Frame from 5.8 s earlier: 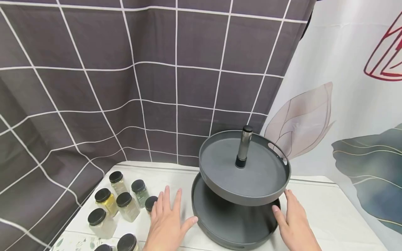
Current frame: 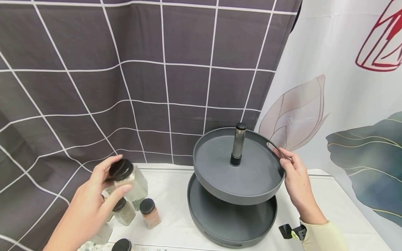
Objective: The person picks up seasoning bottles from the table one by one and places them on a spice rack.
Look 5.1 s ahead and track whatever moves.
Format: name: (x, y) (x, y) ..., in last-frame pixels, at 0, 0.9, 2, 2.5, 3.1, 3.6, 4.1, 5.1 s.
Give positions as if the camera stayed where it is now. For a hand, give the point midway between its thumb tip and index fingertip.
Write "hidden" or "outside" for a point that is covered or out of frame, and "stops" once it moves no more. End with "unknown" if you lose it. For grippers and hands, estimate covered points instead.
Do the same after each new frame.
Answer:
black-lidded jar of white seasoning: (129, 178) (169, 140) (201, 138) (203, 146) (205, 148) (206, 147) (207, 144) (207, 144)
left hand: (126, 173) (171, 131) (206, 129) (209, 137) (210, 139) (212, 138) (206, 138) (164, 155)

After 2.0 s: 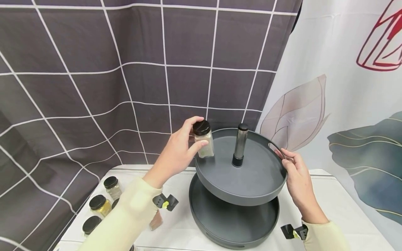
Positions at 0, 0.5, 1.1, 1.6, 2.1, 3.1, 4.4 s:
black-lidded jar of white seasoning: (203, 139) (205, 147) (206, 149) (207, 148) (209, 143) stops
left hand: (208, 130) (210, 138) (212, 140) (213, 139) (208, 139) (166, 156) (140, 206)

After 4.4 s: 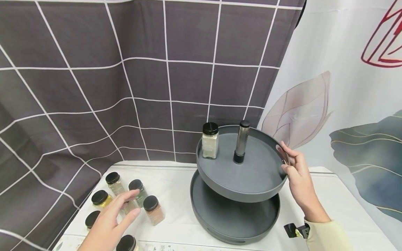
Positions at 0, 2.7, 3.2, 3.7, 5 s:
black-lidded jar of beige seasoning: (128, 245) hidden hidden (128, 244) (133, 221)

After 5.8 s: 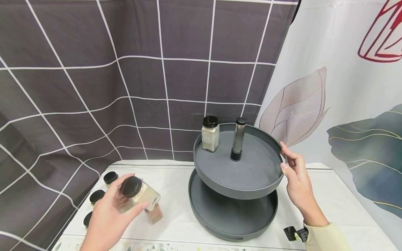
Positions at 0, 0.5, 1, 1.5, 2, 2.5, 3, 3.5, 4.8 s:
black-lidded jar of beige seasoning: (141, 193) (153, 173) (164, 158) (178, 144) (188, 139) (197, 139) (202, 140) (204, 144) (204, 145)
left hand: (143, 190) (155, 170) (166, 156) (181, 142) (191, 136) (201, 135) (207, 136) (208, 139) (207, 141)

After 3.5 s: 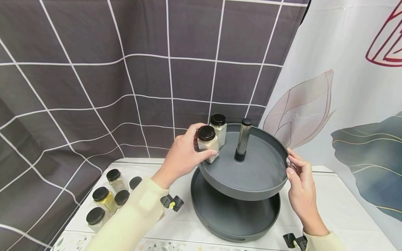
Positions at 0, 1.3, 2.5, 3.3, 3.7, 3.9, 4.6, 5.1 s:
left hand: (213, 139) (213, 141) (173, 149) (148, 172) (135, 183) (130, 187) (109, 202) (102, 213)

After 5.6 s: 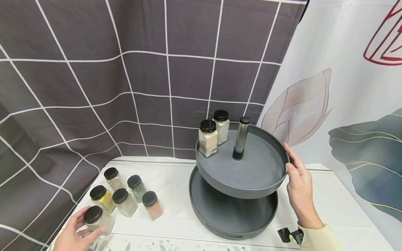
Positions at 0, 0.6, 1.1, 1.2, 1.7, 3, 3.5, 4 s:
black-lidded jar of grayish seasoning: (99, 220) (99, 219) (100, 220) (100, 220) (97, 213) (131, 172) (154, 154) (173, 146)
left hand: (97, 219) (99, 221) (99, 222) (98, 222) (94, 217) (140, 171) (160, 155) (179, 146)

